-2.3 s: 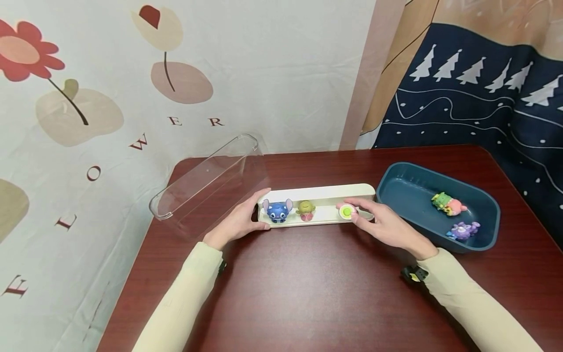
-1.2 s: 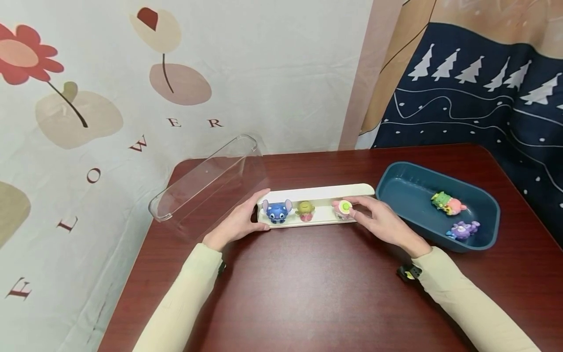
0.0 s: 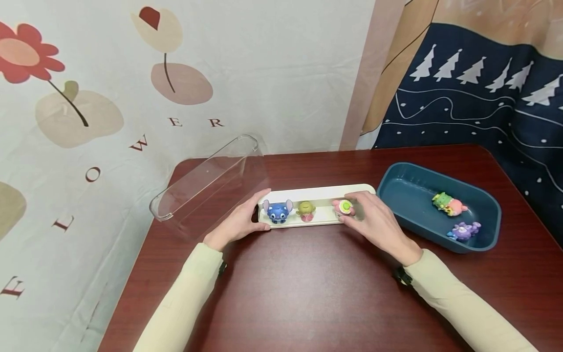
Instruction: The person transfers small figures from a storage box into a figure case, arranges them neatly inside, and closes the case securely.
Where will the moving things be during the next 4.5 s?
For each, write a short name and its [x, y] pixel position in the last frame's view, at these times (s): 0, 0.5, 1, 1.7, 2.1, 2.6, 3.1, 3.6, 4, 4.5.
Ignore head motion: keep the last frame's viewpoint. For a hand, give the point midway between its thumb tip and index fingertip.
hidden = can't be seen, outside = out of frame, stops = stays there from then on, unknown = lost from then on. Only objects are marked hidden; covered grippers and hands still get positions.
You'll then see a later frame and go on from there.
pink figure with white and green hat: [344, 208] [344, 208] [334, 207] [328, 209] stops
right hand: [335, 208] [334, 208] [324, 209] [319, 211] [319, 211] [319, 211] [329, 207] [365, 198] [405, 197] [437, 195]

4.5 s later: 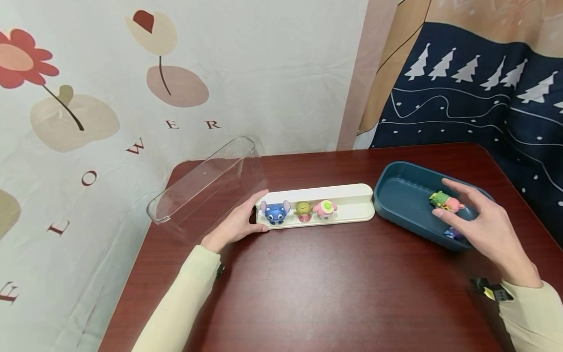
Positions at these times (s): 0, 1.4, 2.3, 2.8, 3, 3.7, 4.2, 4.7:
pink-headed figure with green body: [447, 202] [447, 202] [422, 203] [423, 204] [422, 204] [422, 203] [425, 199] [418, 194]
right hand: [434, 193] [433, 196] [411, 200] [418, 201] [418, 202] [416, 203] [419, 198] [415, 195]

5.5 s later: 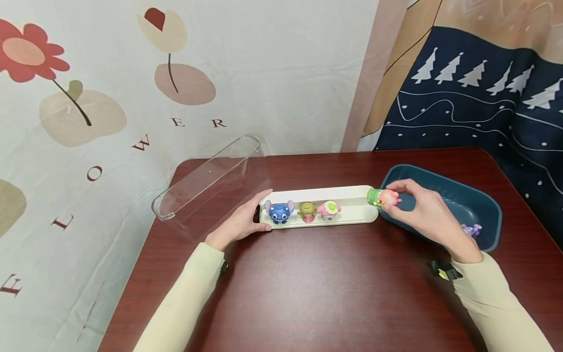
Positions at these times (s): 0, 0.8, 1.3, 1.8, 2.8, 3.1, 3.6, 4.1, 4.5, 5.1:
pink-headed figure with green body: [384, 198] [362, 205] [356, 208] [352, 209] stops
right hand: [380, 198] [356, 204] [348, 208] [343, 209] [346, 207] [346, 207] [345, 207] [353, 206] [374, 203] [424, 203]

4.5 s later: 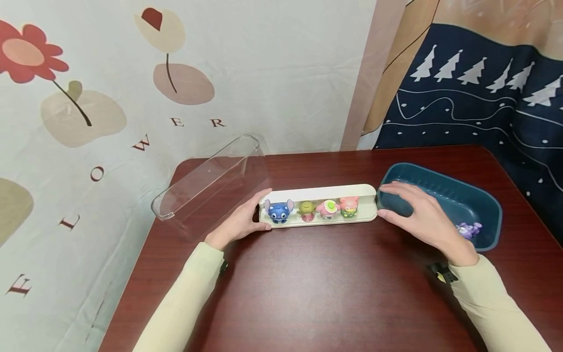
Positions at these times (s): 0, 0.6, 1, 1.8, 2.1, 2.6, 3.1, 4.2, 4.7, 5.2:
purple long-eared figure: [468, 231] [468, 231] [468, 231] [468, 231] [468, 231] [468, 231] [452, 231] [449, 226] stops
right hand: [373, 201] [424, 201] [444, 207] [445, 216] [442, 213] [437, 213] [435, 206] [439, 222] [435, 225] [433, 228]

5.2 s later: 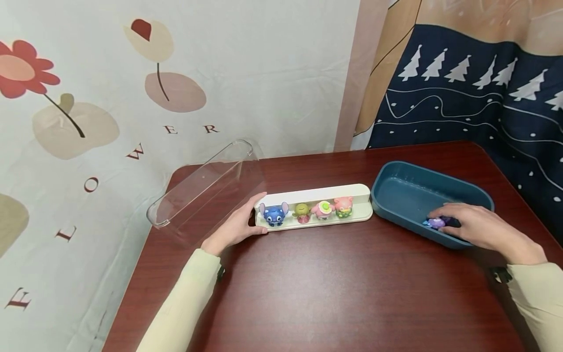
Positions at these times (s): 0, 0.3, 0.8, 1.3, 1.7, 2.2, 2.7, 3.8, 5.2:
purple long-eared figure: [437, 223] [436, 221] [437, 214] [436, 209] [425, 207] [401, 211] [384, 213] [368, 211] [367, 204]
right hand: [427, 225] [427, 222] [430, 216] [427, 212] [418, 208] [392, 212] [373, 212] [358, 213] [358, 209]

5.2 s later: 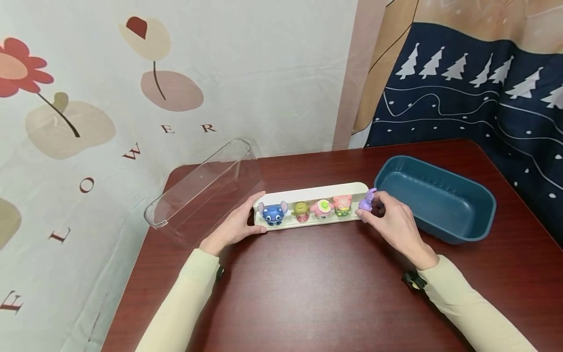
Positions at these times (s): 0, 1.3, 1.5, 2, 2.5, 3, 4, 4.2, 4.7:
right hand: [357, 208] [357, 200] [359, 199] [370, 192] [363, 188] [358, 195] stops

